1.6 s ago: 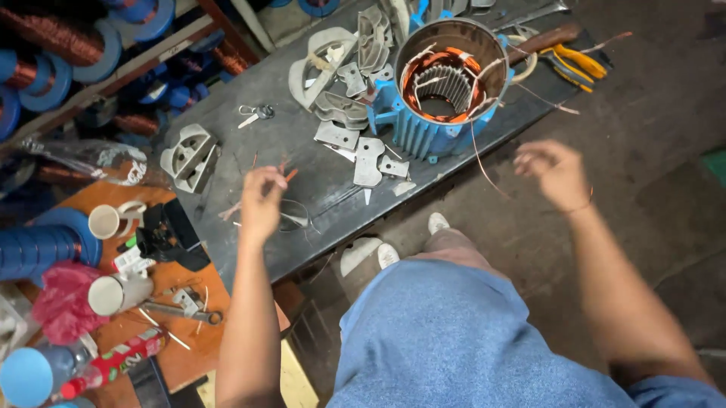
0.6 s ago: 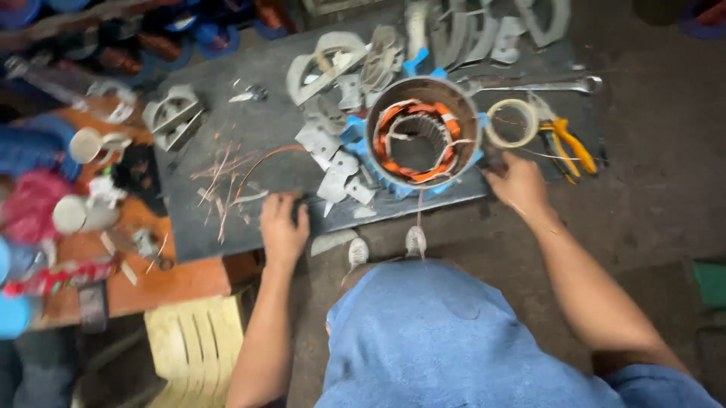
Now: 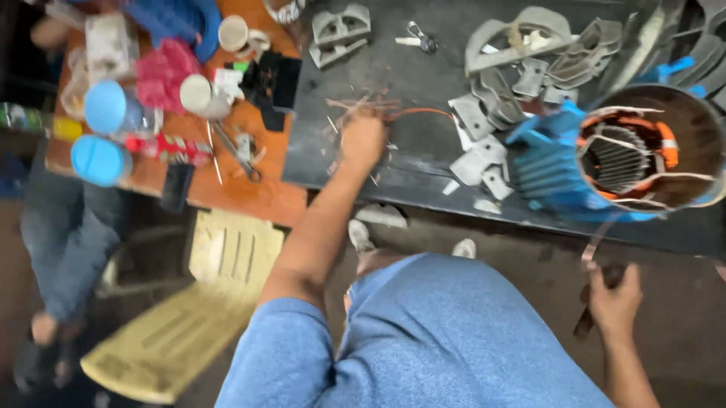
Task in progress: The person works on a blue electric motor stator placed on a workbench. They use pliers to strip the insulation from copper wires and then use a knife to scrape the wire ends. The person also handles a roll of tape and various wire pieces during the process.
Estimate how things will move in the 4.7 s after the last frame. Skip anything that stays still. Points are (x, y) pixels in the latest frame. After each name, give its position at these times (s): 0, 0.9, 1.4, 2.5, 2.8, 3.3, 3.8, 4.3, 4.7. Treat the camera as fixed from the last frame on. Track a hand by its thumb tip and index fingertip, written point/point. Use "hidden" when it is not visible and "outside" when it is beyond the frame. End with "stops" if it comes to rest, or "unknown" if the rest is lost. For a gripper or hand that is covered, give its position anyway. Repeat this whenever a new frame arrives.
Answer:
wooden-handled knife: (601, 288) (445, 133) (455, 170) (471, 153) (480, 170) (482, 173) (467, 159) (469, 166) (447, 159)
long copper wire with white sleeve: (403, 112) (381, 152) (409, 166) (381, 170) (387, 172) (384, 171) (378, 147) (377, 146) (353, 147)
left hand: (379, 128)/(377, 111) (411, 154)/(413, 148) (413, 164)/(415, 168) (363, 180)/(371, 190) (366, 179)/(374, 187) (361, 188)/(363, 198) (365, 187)/(373, 197) (345, 183)/(360, 172) (335, 182)/(344, 176)
right hand: (591, 262)/(607, 264) (423, 135)/(426, 126) (439, 166)/(441, 165) (468, 153)/(477, 136) (475, 159)/(490, 151) (477, 161)/(497, 165) (460, 149)/(475, 143) (454, 162)/(464, 150) (430, 163)/(440, 146)

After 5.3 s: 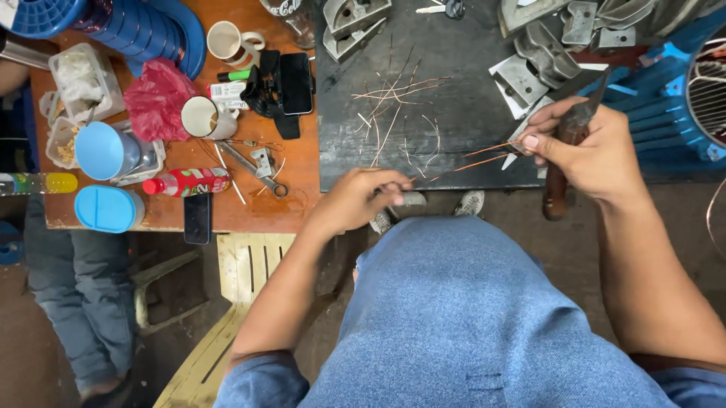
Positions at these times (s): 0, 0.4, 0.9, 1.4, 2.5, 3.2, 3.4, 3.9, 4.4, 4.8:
wooden-handled knife: (571, 133) (561, 141) (579, 171) (617, 182) (583, 187) (576, 162) (575, 157) (575, 154) (592, 152) (623, 140)
long copper wire with white sleeve: (471, 164) (492, 161) (526, 169) (554, 186) (581, 127) (558, 103) (562, 97) (564, 94) (612, 94) (606, 118)
left hand: (404, 196)/(412, 188) (469, 168)/(479, 177) (502, 179)/(512, 183) (536, 193)/(542, 185) (604, 97)/(608, 84) (616, 54)/(635, 53) (632, 55)/(644, 62) (643, 56)/(634, 59) (625, 54)/(640, 62) (614, 58)/(640, 56)
right hand: (521, 143)/(530, 130) (518, 142)/(532, 132) (548, 156)/(548, 155) (596, 164)/(594, 171) (557, 180)/(559, 173) (548, 156)/(546, 141) (549, 149)/(545, 133) (546, 141)/(553, 137) (568, 141)/(573, 131) (607, 130)/(648, 93)

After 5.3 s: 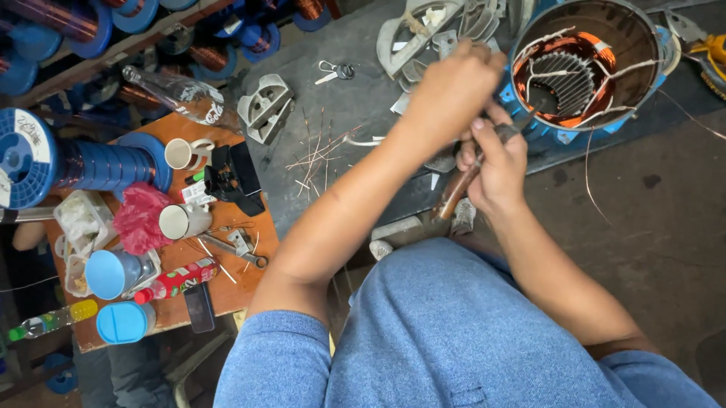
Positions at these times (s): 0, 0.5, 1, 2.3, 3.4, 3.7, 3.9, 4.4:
wooden-handled knife: (482, 156) (493, 152) (496, 148) (498, 160) (526, 168) (501, 188) (497, 187) (510, 184)
long copper wire with white sleeve: (476, 113) (476, 109) (479, 111) (483, 120) (511, 131) (496, 134) (493, 133) (483, 144)
left hand: (484, 92)/(491, 68) (468, 126)/(479, 111) (468, 115)/(487, 116) (477, 92)/(487, 104) (485, 88)/(477, 100) (491, 87)/(475, 104) (484, 93)/(483, 94) (481, 111)/(492, 108)
right hand: (474, 122)/(480, 105) (479, 141)/(481, 97) (471, 139)/(487, 92) (483, 138)/(480, 140) (515, 136)/(507, 138) (499, 144)/(492, 143) (494, 147)/(487, 146) (490, 166)/(487, 159)

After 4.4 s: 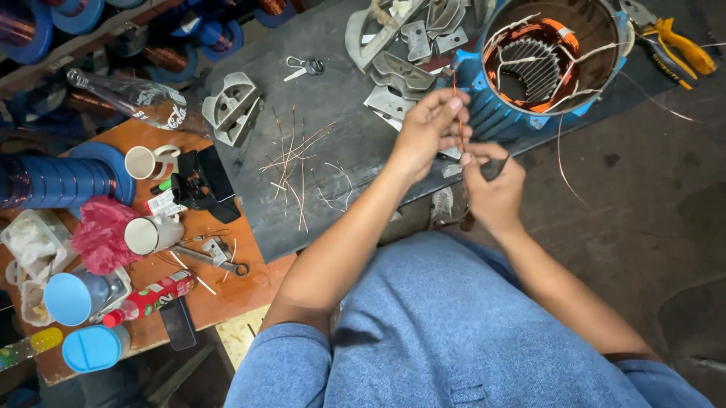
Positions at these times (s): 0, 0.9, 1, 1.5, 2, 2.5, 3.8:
wooden-handled knife: (489, 172) (457, 194) (470, 168) (467, 132) (469, 130) (472, 151) (480, 119)
long copper wire with white sleeve: (461, 134) (438, 121) (422, 120) (418, 101) (447, 105) (442, 111) (434, 124)
left hand: (456, 102)/(467, 97) (419, 155)/(430, 155) (406, 150)/(418, 150) (383, 126)/(399, 128) (435, 132)/(443, 120) (409, 176)/(422, 169) (396, 194)/(400, 187)
right hand: (468, 156)/(465, 149) (431, 185)/(435, 182) (445, 155)/(454, 144) (450, 112)/(458, 79) (452, 108)/(459, 82) (455, 149)/(464, 113) (466, 126)/(483, 119)

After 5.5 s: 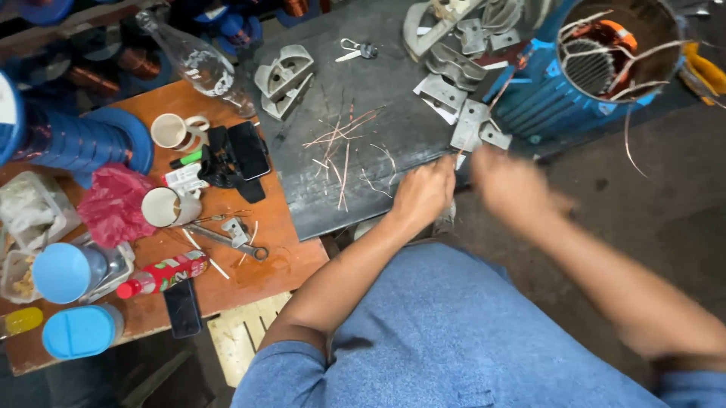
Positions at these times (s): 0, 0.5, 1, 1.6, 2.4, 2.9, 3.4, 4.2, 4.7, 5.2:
wooden-handled knife: (516, 184) (544, 152) (540, 136) (550, 122) (544, 141) (539, 151) (533, 164) (509, 182) (479, 206) (528, 159)
left hand: (450, 171)/(451, 165) (451, 172)/(449, 170) (453, 176)/(453, 171) (444, 181)/(449, 169) (432, 184)/(441, 170) (435, 183)/(443, 171) (445, 181)/(447, 173) (447, 183)/(449, 178) (441, 181)/(443, 175) (440, 187)/(442, 179)
right hand: (486, 162)/(488, 148) (500, 148)/(506, 147) (504, 123)/(516, 111) (513, 117)/(521, 96) (501, 119)/(517, 113) (511, 135)/(513, 118) (495, 159)/(498, 158) (482, 156)/(487, 154) (469, 189)/(472, 189) (487, 142)/(498, 141)

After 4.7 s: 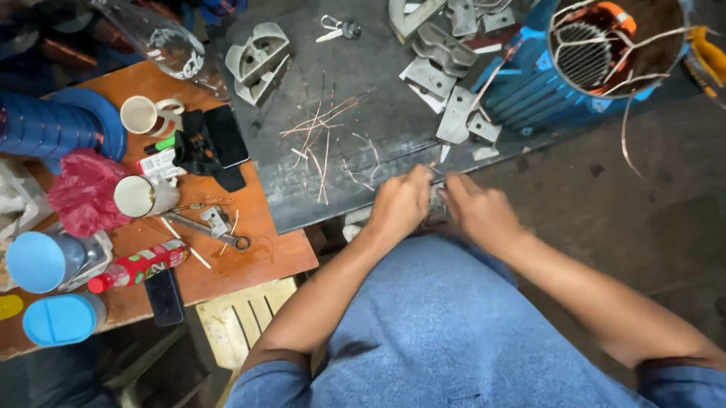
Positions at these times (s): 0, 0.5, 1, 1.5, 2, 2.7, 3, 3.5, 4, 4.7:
wooden-handled knife: (465, 204) (518, 156) (555, 136) (502, 178) (531, 128) (501, 193) (509, 184) (506, 174) (560, 126) (512, 173)
long copper wire with white sleeve: (471, 108) (467, 109) (468, 115) (467, 118) (466, 110) (471, 101) (460, 93) (460, 47) (491, 94) (461, 104)
left hand: (425, 178)/(428, 171) (423, 184)/(426, 175) (423, 187)/(427, 176) (425, 190)/(427, 181) (422, 184)/(426, 178) (439, 158)/(448, 153) (407, 133)/(422, 140) (399, 65)/(415, 18) (479, 173)/(468, 173) (437, 192)/(440, 196)
right hand: (455, 186)/(458, 185) (475, 136)/(486, 136) (513, 119)/(514, 107) (485, 168)/(485, 167) (487, 123)/(498, 119) (490, 187)/(482, 181) (500, 180)/(489, 177) (499, 172)/(491, 172) (526, 122)/(532, 100) (476, 179)/(486, 172)

